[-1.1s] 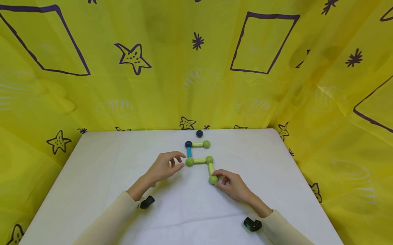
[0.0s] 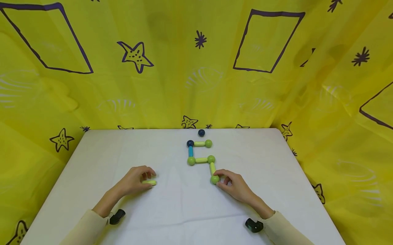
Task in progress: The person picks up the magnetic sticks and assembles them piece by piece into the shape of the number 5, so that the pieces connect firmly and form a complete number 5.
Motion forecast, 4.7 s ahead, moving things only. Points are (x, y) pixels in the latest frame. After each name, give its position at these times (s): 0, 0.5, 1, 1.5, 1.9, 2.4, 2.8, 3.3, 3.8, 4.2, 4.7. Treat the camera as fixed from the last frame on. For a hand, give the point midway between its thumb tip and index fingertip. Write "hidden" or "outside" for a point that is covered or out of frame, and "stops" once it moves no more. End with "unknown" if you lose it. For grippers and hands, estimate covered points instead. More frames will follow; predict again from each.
light green magnetic stick: (149, 182) (149, 182) (150, 183) (165, 180) (185, 180) (200, 179) (202, 179) (205, 179) stops
left hand: (155, 182) (155, 184) (157, 185) (172, 183) (192, 181) (207, 181) (209, 181) (212, 181) (212, 181) (212, 181) (212, 175)

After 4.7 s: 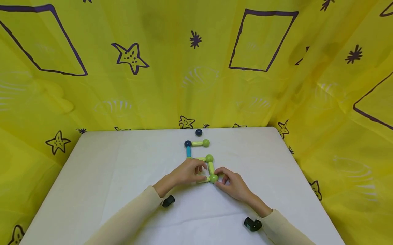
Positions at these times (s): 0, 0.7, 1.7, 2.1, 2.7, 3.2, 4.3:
left hand: (209, 175) (207, 150) (204, 130) (207, 128) (205, 130) (202, 132) (201, 131)

